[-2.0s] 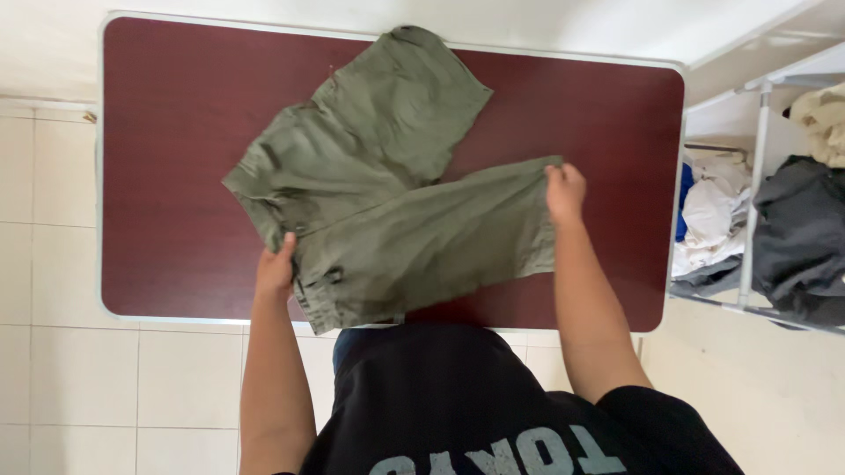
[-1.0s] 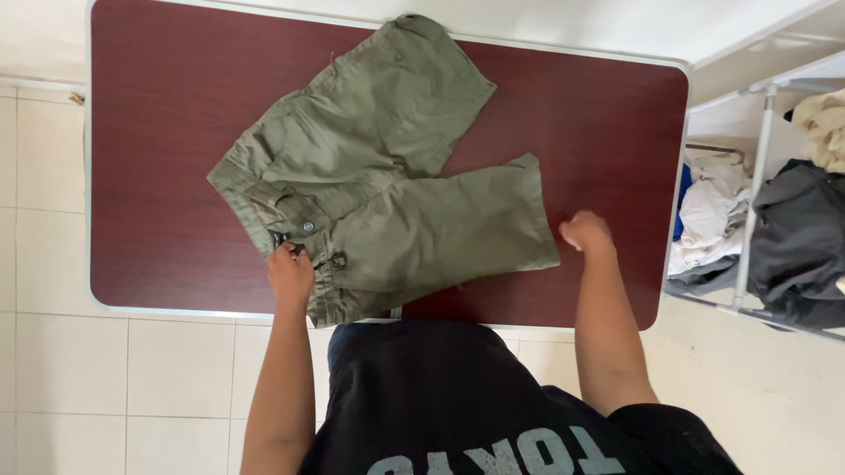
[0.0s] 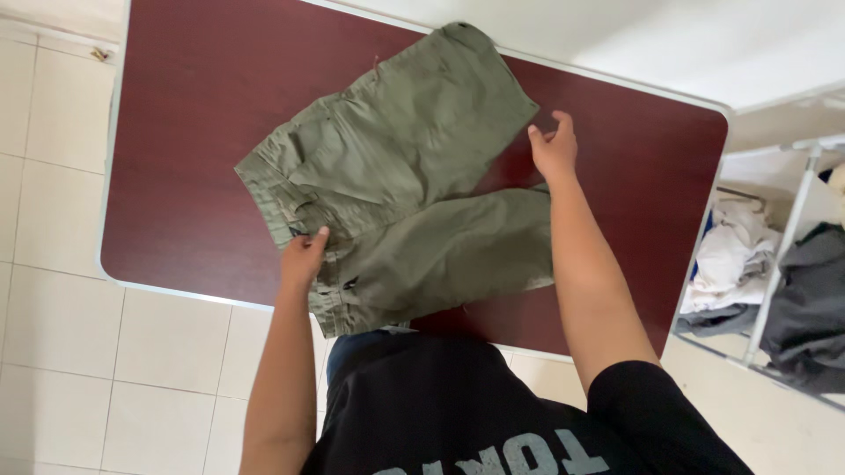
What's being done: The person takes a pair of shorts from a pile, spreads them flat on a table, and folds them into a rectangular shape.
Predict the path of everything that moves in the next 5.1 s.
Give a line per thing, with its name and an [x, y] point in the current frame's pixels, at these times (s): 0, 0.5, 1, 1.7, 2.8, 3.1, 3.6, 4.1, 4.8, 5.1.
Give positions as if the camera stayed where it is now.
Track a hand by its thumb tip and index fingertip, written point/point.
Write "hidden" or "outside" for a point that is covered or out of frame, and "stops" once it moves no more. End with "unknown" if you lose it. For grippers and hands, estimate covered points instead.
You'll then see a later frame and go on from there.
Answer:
olive green shorts: [403, 205] [393, 181] [401, 195] [418, 192] [463, 214] [468, 217] [433, 223] [415, 221] [398, 224] [391, 224]
left hand: [325, 231]/[316, 244] [294, 223]/[297, 211] [305, 227]/[291, 221] [304, 237]/[290, 224] [312, 228]/[298, 223] [385, 261]/[362, 227] [365, 228]/[351, 189] [398, 280]/[379, 243] [400, 296]/[389, 264] [396, 296]/[386, 265]
right hand: [534, 130]/[554, 117] [533, 90]/[530, 89] [477, 195]/[487, 197] [502, 208]/[524, 196] [429, 362]/[440, 372] [430, 338]/[452, 320] [429, 320]/[431, 313] [434, 287]/[439, 259] [417, 318]/[423, 287] [502, 308]/[516, 282]

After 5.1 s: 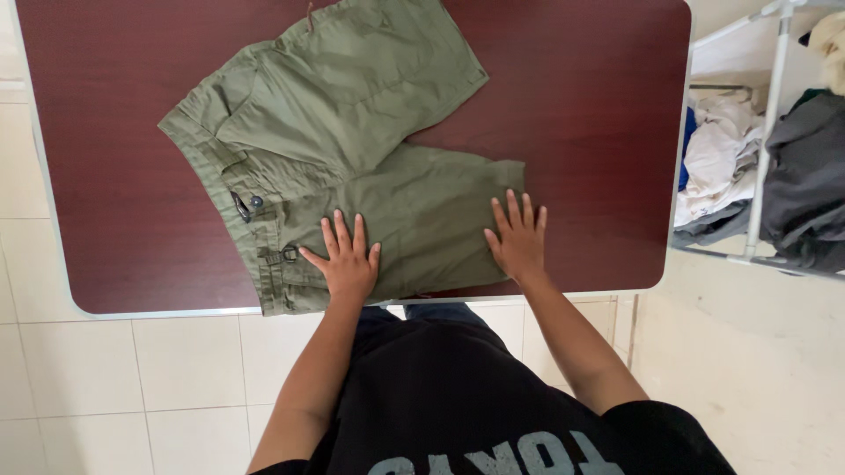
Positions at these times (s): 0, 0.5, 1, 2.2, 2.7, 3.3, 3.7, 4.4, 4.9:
olive green shorts: [350, 172] [362, 179] [376, 184] [380, 182] [387, 179] [383, 168] [377, 163] [375, 150] [377, 150]
left hand: [376, 244]/[357, 216] [358, 218]/[340, 191] [275, 182]/[240, 185] [280, 190]/[269, 212] [269, 179]/[269, 197] [239, 108]/[214, 123] [228, 109]/[240, 127] [363, 124]/[323, 91] [362, 125]/[324, 93]
right hand: [487, 231]/[494, 200] [445, 176]/[442, 167] [414, 165]/[418, 153] [522, 94]/[526, 101] [537, 99]/[539, 104] [473, 14]/[488, 12] outside/[471, 5] [399, 116]/[391, 81] [478, 91]/[485, 103]

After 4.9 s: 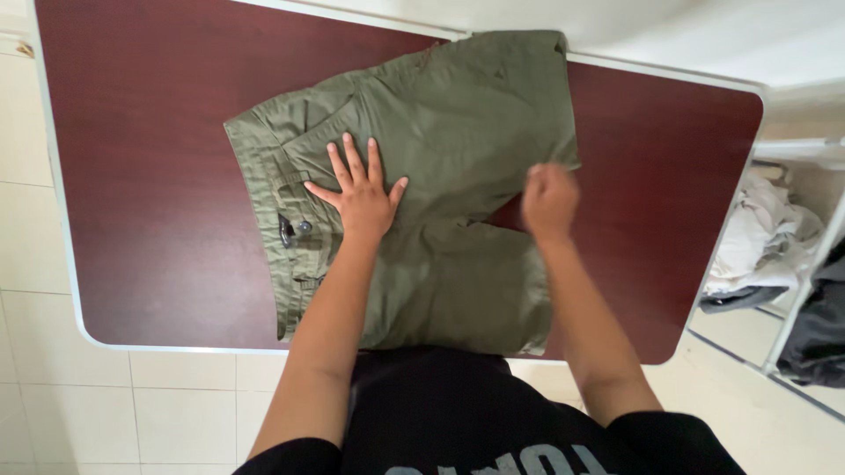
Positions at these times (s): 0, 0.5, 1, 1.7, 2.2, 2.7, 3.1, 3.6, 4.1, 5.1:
olive green shorts: [416, 208] [421, 224] [420, 229] [416, 218] [430, 245] [448, 246] [451, 182] [451, 169] [449, 190] [429, 233]
left hand: [404, 178]/[370, 139] [398, 267]/[392, 238] [315, 325]/[271, 313] [313, 315]/[300, 309] [303, 327]/[292, 321] [285, 262]/[289, 261] [274, 177]/[289, 150] [301, 233]/[278, 208] [281, 226]/[273, 211] [312, 273]/[297, 252]
right hand: [535, 169]/[538, 180] [492, 239]/[498, 200] [523, 329]/[556, 322] [523, 343]/[536, 345] [512, 389]/[509, 394] [630, 314]/[620, 305] [632, 169]/[605, 150] [556, 232]/[575, 230] [586, 233]/[582, 237] [525, 277]/[554, 278]

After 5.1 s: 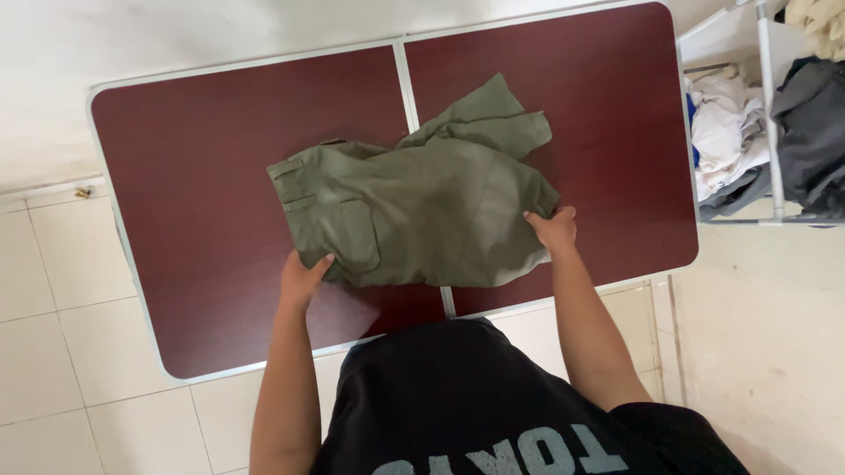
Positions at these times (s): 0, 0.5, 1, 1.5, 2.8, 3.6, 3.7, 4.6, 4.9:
olive green shorts: [422, 198] [431, 229] [428, 228] [416, 217] [416, 189] [413, 206] stops
left hand: [329, 256]/[314, 246] [336, 309]/[329, 309] [267, 219]/[286, 242] [299, 198]/[290, 174] [272, 137]/[263, 127] [358, 253]/[302, 233] [358, 261]/[302, 241] [382, 294]/[335, 270] [379, 295]/[330, 273]
right hand: [527, 214]/[558, 208] [560, 241]/[578, 228] [485, 168]/[489, 155] [415, 164]/[421, 133] [539, 57]/[551, 36] [479, 227]/[484, 214] [491, 216]/[497, 205] [512, 257]/[545, 236] [505, 235]/[534, 205]

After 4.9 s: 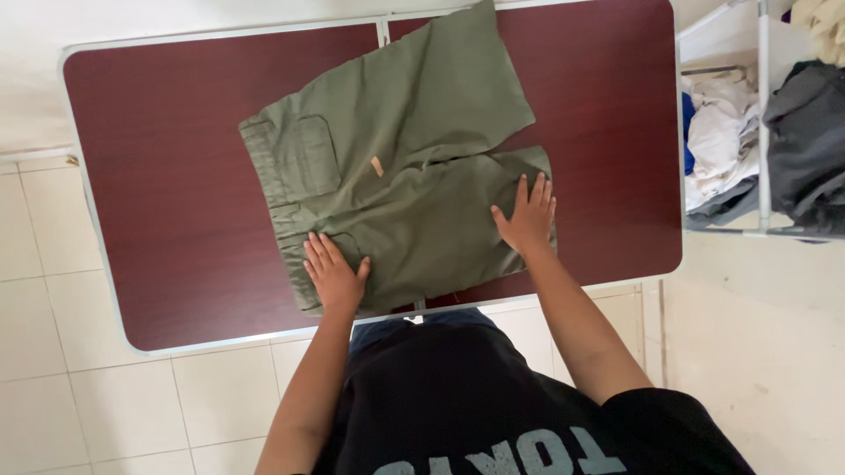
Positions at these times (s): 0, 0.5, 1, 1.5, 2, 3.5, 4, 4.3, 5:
olive green shorts: [403, 175] [393, 183] [398, 185] [402, 201] [404, 206] [408, 198] stops
left hand: [368, 260]/[319, 235] [422, 212]/[433, 191] [429, 217]/[432, 195] [393, 247]/[363, 205] [354, 168]/[322, 124] [354, 161]/[315, 128] [279, 145]/[278, 148] [269, 158]/[261, 167] [296, 271]/[285, 272]
right hand: [497, 206]/[527, 177] [521, 168]/[522, 164] [526, 149]/[523, 128] [518, 185]/[524, 158] [415, 149]/[402, 116] [525, 72]/[541, 77] [522, 102]/[522, 106] [536, 112]/[544, 121] [536, 235]/[551, 238]

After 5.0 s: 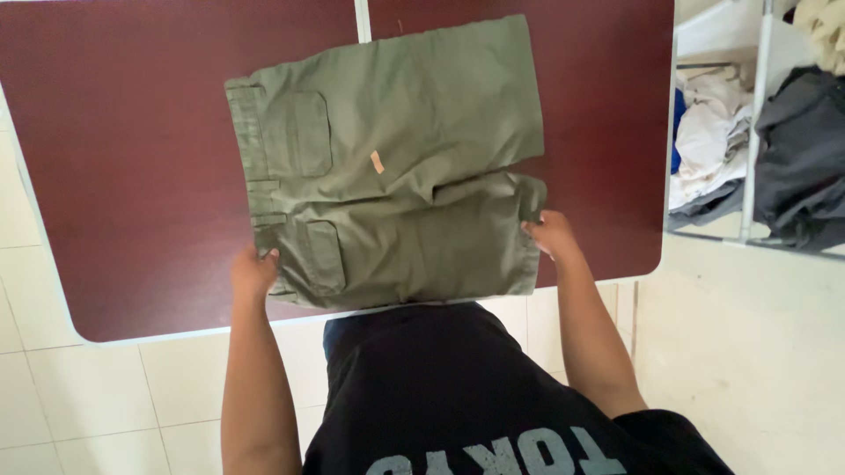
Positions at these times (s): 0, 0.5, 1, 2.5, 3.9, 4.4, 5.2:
olive green shorts: [396, 174] [400, 167] [413, 161] [438, 158] [447, 166] [447, 145] [453, 154]
left hand: [272, 250]/[261, 251] [353, 242]/[346, 229] [409, 234]/[407, 212] [446, 198]/[456, 161] [452, 192]/[458, 172] [358, 78]/[362, 37] [331, 96]/[331, 83]
right hand: [525, 223]/[540, 227] [469, 205]/[479, 183] [490, 181]/[493, 175] [552, 178]/[567, 155] [554, 188]/[550, 175] [566, 83]/[565, 43] [588, 116]/[589, 95]

